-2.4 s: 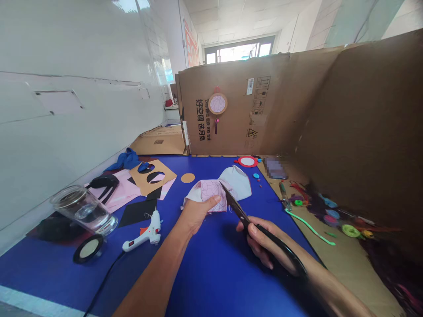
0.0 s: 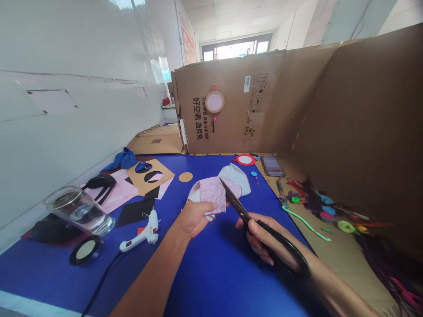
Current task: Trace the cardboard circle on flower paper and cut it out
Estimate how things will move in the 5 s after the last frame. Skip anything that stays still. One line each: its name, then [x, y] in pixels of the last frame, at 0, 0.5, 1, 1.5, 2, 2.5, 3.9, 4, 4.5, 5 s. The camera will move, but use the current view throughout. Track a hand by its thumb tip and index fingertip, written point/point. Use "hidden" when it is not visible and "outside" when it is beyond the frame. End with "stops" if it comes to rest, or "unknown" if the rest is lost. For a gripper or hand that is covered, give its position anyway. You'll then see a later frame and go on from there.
left hand: [224, 206]/[220, 177] [223, 206]/[220, 178] [221, 206]/[220, 178] [220, 207]/[218, 176] [218, 209]/[223, 182] [217, 209]/[221, 181] [220, 197]/[217, 178] stops

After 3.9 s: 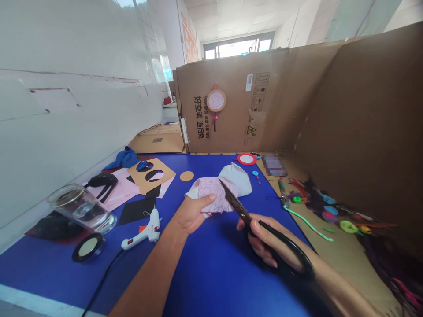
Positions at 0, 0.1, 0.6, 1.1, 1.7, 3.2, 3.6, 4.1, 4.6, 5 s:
right hand: [249, 219]/[238, 231] [248, 218]/[238, 231] [248, 221]/[238, 231] [247, 220]/[238, 231] [246, 221]/[238, 232] [246, 223]/[238, 231] [246, 222]/[239, 232] [245, 224]/[240, 232] [245, 225]/[240, 235] [242, 226]/[237, 233]

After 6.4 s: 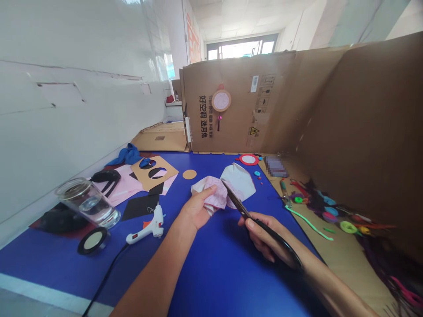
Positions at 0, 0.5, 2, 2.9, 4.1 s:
left hand: [220, 187]/[218, 183] [216, 181]/[212, 177] [221, 185]/[218, 179] stops
right hand: [246, 219]/[243, 230] [240, 215]/[238, 228] [249, 216]/[240, 225] [249, 216]/[244, 228] [249, 217]/[252, 231]

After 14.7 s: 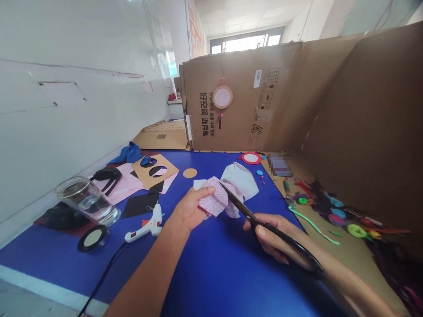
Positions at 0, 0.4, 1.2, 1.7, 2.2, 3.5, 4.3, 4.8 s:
large black-handled scissors: [258, 225] [259, 226] [259, 226] [259, 227] [259, 225] [268, 236] [254, 280] [237, 213]
pink flower-patterned paper: [217, 196] [217, 196] [217, 198] [216, 198] [218, 197] [231, 195] [217, 219] [205, 188]
left hand: [218, 189]/[217, 182] [218, 189]/[217, 183] [219, 191]/[219, 185] [217, 191]/[218, 186] [217, 189]/[218, 186] [207, 191]/[217, 196] [214, 202]/[217, 203] [200, 167]/[200, 169]
right hand: [253, 225]/[245, 232] [254, 226]/[244, 232] [255, 227]/[245, 233] [255, 229]/[245, 235] [254, 225]/[245, 232] [263, 235]/[259, 239] [244, 283]/[245, 282] [230, 212]/[230, 225]

